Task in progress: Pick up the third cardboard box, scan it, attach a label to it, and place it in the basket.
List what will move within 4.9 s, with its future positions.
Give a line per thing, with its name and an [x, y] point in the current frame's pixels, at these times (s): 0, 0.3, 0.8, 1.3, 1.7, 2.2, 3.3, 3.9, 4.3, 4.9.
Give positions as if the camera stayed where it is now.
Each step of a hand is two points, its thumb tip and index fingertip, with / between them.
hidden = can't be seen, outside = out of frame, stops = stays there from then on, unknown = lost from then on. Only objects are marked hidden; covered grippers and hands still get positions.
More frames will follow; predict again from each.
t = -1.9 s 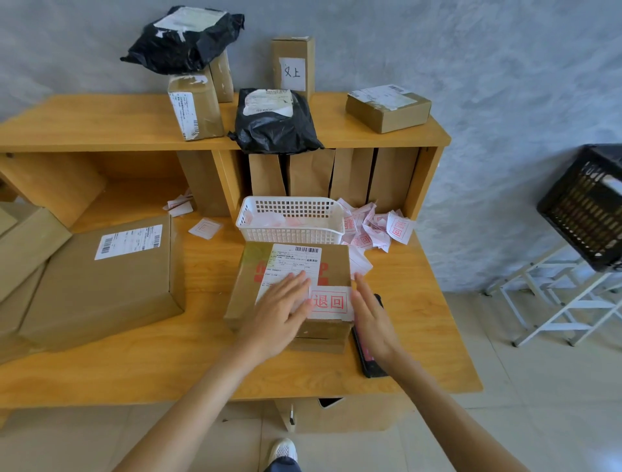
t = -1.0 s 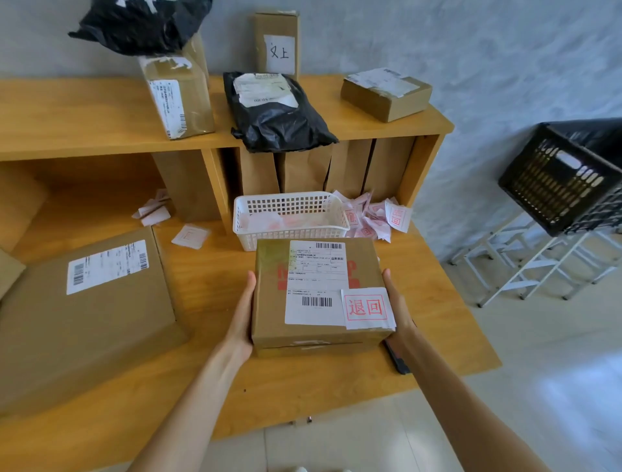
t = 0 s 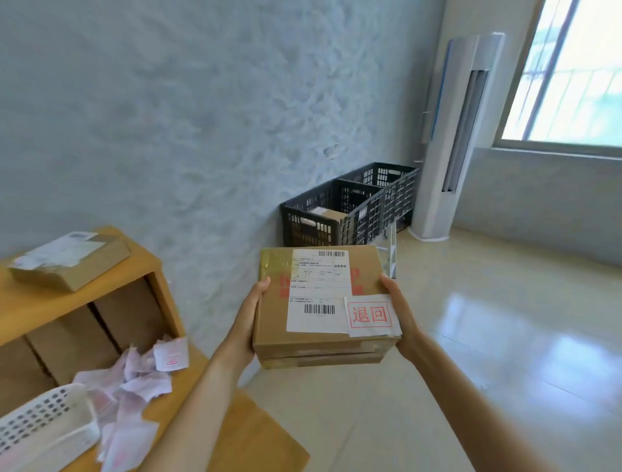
small cardboard box with red print: [322, 303] [407, 251] [421, 220] [401, 183] [391, 169] [367, 165] [350, 164] [350, 175] [351, 189] [351, 208]
left hand: [271, 280]/[293, 288] [362, 232]/[378, 242] [389, 206]/[399, 215] [378, 173]/[383, 180] [368, 164]/[373, 170] [345, 161]/[348, 168] [336, 156]/[333, 171] [339, 180]/[334, 185] [341, 192]/[338, 195] [342, 213]/[338, 219]
right hand: [375, 279]/[357, 294] [448, 239]/[429, 253] [454, 216]/[441, 226] [424, 183]/[416, 193] [406, 170]/[398, 181] [380, 167]/[371, 178] [346, 162]/[343, 171] [349, 175]/[346, 180] [347, 188]/[347, 192] [350, 205]/[350, 206]

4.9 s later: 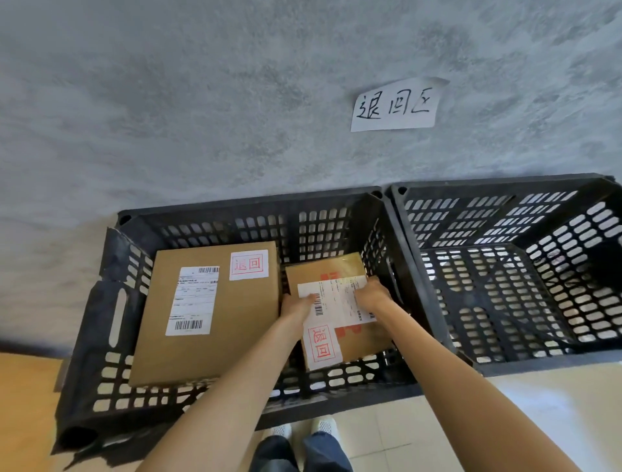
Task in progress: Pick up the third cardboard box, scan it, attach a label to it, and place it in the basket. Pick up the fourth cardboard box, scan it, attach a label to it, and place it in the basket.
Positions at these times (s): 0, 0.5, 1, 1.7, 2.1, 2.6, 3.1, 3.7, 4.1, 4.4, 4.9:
left hand: [316, 297]/[304, 297] [318, 289]/[305, 286] [274, 235]/[252, 230] unknown
right hand: [359, 287]/[370, 282] [359, 291]/[373, 279] [337, 229]/[343, 219] unknown

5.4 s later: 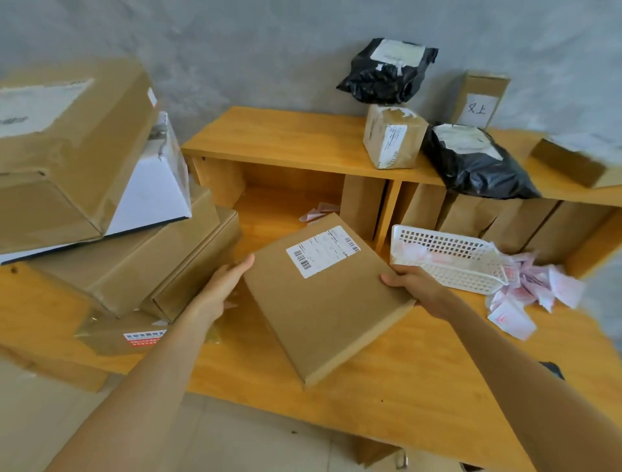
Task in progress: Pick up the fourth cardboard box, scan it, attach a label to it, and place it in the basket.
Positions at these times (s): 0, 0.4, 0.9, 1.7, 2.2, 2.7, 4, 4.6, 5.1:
flat square cardboard box: [328, 292] [332, 279] [353, 255] [430, 329] [433, 321] [439, 305] [437, 310] [440, 341] [452, 358]
black handheld scanner: [552, 372] [552, 372] [552, 372] [550, 408] [548, 402] [529, 354] [533, 375] [562, 395] [556, 431]
left hand: [256, 254]/[247, 264] [267, 255]/[268, 267] [280, 251]/[282, 269] [395, 266]/[399, 277] [403, 257]/[404, 262] [410, 246]/[393, 240] [400, 250]/[381, 247] [397, 271]/[394, 279] [406, 286]/[401, 295]
right hand: [379, 274]/[374, 276] [396, 250]/[414, 241] [411, 247]/[403, 252] [525, 367]/[565, 363] [527, 385]/[569, 384] [506, 349]/[529, 317] [504, 379]/[508, 325] [528, 387]/[555, 355] [528, 403]/[572, 409]

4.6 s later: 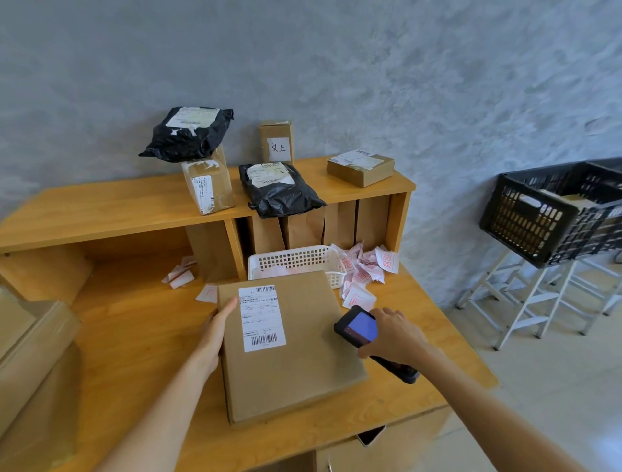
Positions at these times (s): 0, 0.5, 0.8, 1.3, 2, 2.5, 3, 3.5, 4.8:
flat square cardboard box: [290, 343] [308, 351] stops
black handheld scanner: [374, 343] [395, 372] [387, 364] stops
white label with red stamp: [359, 298] [359, 298] [359, 298] [359, 298] [368, 276] [307, 274] [295, 276] [291, 278] [330, 262]
left hand: [236, 297]/[243, 305] [255, 307]/[261, 316] [254, 316]/[252, 328] [300, 298]/[297, 291] [305, 297]/[299, 290] [290, 268]/[294, 268] [277, 272]/[279, 273] [278, 270]/[281, 271] [270, 266]/[269, 264]
right hand: [355, 348]/[369, 315] [374, 360]/[403, 349] [366, 345]/[398, 338] [364, 303]/[378, 313] [379, 282]/[379, 285] [322, 278]/[323, 281] [311, 278]/[313, 281] [300, 268]/[303, 269] [342, 257]/[338, 261]

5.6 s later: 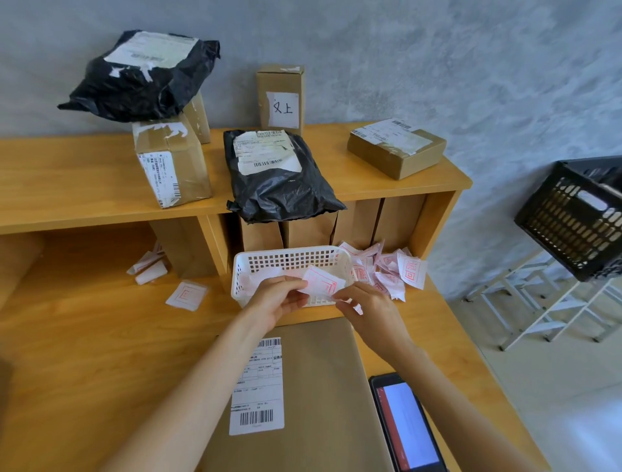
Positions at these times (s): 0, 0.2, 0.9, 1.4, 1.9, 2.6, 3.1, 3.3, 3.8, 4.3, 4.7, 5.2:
flat square cardboard box: [301, 401] [301, 401] [301, 401] [301, 401] [301, 401] [301, 401] [301, 401] [301, 401] [295, 417] [293, 407] [373, 340] outside
white label with red stamp: [322, 283] [316, 277] [315, 320] [321, 353] [319, 356] [316, 360] [318, 358] [318, 358] [317, 355] [325, 347] [424, 287] outside
left hand: [308, 287]/[308, 283] [303, 284]/[300, 280] [301, 325]/[295, 325] [304, 349]/[300, 359] [315, 364]/[295, 365] [306, 369]/[307, 344] [307, 365]/[292, 337] [296, 356]/[285, 322] [222, 376]/[210, 360] [217, 368]/[236, 359] [302, 285]/[315, 276] [564, 260]/[535, 253]
right hand: [337, 301]/[334, 295] [338, 287]/[340, 280] [333, 316]/[334, 325] [337, 347]/[348, 356] [329, 357]/[350, 354] [321, 363]/[320, 342] [324, 369]/[343, 325] [333, 358]/[351, 321] [350, 349]/[341, 346] [360, 346]/[350, 338] [481, 308]/[460, 292] outside

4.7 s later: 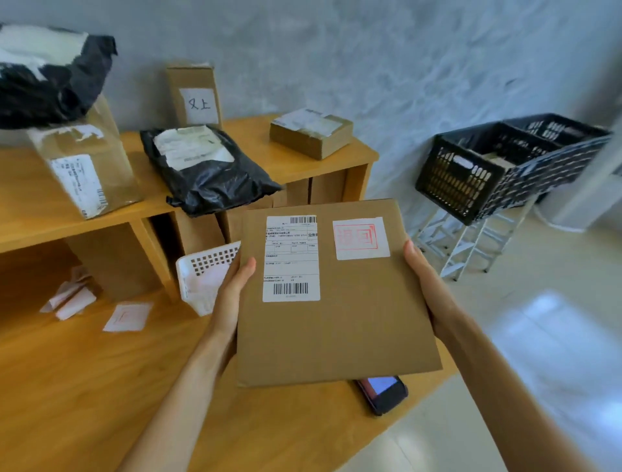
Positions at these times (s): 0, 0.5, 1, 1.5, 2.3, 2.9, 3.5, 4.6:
flat square cardboard box: [330, 290] [505, 255] outside outside [616, 107] [549, 110] [500, 138] [496, 145]
white label with red stamp: [361, 238] [565, 205] outside outside outside [547, 93] [494, 126] [485, 135]
left hand: [259, 262]/[269, 254] [447, 191]/[431, 195] outside outside [576, 86]/[583, 94] [513, 103]/[509, 110] [475, 130]/[476, 138] [469, 136]/[461, 135]
right hand: [403, 243]/[387, 238] [594, 247]/[557, 243] outside outside outside [558, 101]/[546, 110] [502, 132]/[494, 142] [490, 131]/[484, 131]

